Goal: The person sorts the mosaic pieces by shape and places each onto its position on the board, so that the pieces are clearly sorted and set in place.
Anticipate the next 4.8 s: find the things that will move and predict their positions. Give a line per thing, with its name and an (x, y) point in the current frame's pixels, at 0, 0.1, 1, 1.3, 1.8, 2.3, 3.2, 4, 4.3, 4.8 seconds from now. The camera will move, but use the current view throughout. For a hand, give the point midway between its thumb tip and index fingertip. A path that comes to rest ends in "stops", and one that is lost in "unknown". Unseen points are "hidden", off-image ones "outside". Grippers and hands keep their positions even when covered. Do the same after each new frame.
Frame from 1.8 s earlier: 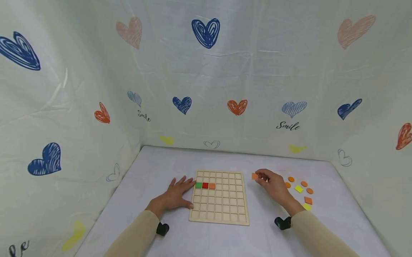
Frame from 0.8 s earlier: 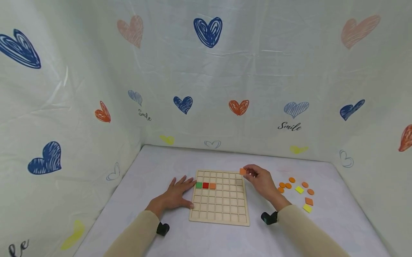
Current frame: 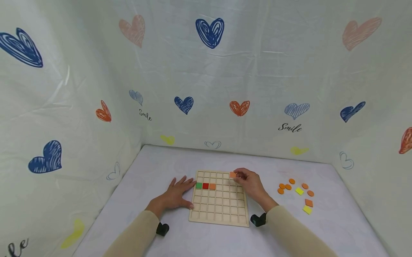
orange square tile: (233, 175) (232, 176) (222, 183) (219, 185) stops
right hand: (232, 177) (231, 178) (220, 185) (218, 187) (218, 188) (218, 188) (223, 183) (273, 182) (292, 187) (303, 192)

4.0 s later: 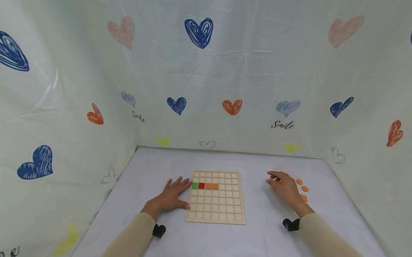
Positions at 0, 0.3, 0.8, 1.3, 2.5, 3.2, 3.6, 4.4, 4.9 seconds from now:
yellow square tile: (293, 187) (293, 187) (293, 187) (293, 187) (286, 179) (274, 174) (269, 174) (249, 173) (236, 175)
right hand: (268, 179) (286, 183) (297, 188) (297, 190) (289, 183) (276, 177) (270, 176) (250, 175) (237, 177)

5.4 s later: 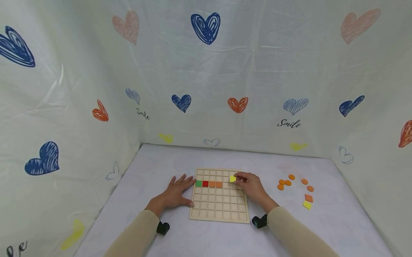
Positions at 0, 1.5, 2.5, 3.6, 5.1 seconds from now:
yellow square tile: (232, 179) (226, 185) stops
yellow square tile: (307, 205) (307, 205) (307, 205) (307, 205) (281, 197)
right hand: (233, 181) (225, 187) (231, 185) (297, 202) (283, 200)

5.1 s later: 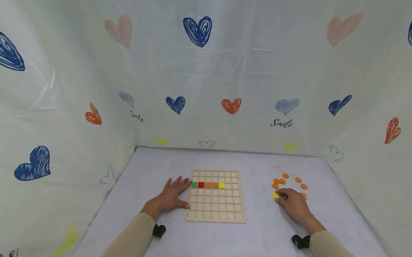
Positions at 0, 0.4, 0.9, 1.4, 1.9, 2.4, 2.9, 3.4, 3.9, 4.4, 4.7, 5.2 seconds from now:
yellow square tile: (276, 196) (272, 192) (264, 180) (254, 175) (247, 173) (242, 174) (238, 174) (235, 177) (231, 181) (228, 185) stops
right hand: (277, 199) (274, 195) (266, 183) (256, 177) (248, 175) (243, 175) (238, 176) (236, 178) (232, 183) (229, 187) stops

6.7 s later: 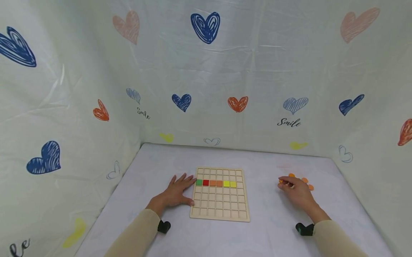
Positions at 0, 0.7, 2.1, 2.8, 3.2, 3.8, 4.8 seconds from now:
orange square tile: (308, 197) (308, 197) (306, 191) (299, 183) (293, 179) (285, 177) (264, 177)
right hand: (280, 185) (311, 194) (310, 192) (302, 186) (297, 183) (287, 180) (265, 179)

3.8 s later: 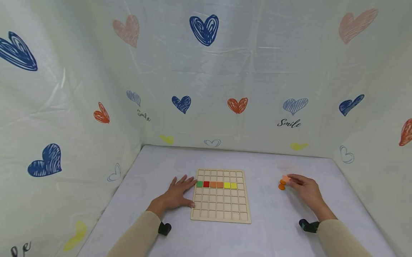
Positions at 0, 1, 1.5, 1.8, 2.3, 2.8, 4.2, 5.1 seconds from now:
orange square tile: (286, 178) (264, 178) (248, 181) (244, 184) (242, 185) stops
right hand: (288, 181) (266, 180) (250, 184) (244, 185) (242, 187) (241, 188) (262, 190) (283, 191)

